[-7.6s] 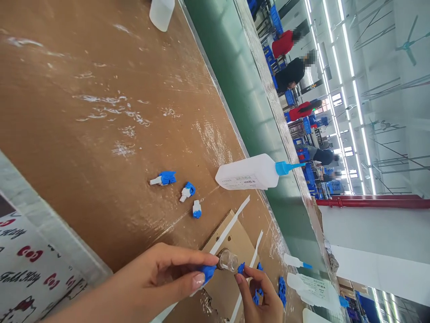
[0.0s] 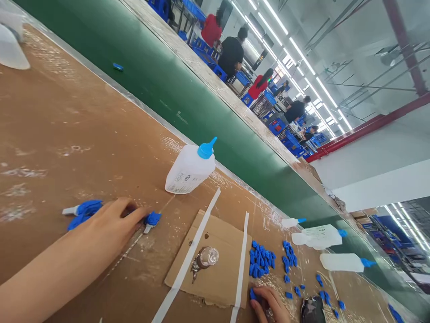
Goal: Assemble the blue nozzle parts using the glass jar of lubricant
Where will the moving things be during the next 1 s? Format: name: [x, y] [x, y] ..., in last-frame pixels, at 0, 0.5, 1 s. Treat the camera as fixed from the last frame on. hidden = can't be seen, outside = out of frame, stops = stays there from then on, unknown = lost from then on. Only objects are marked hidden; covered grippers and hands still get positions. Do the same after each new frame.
blue and white nozzle assembly: hidden [136, 225] [140, 269]

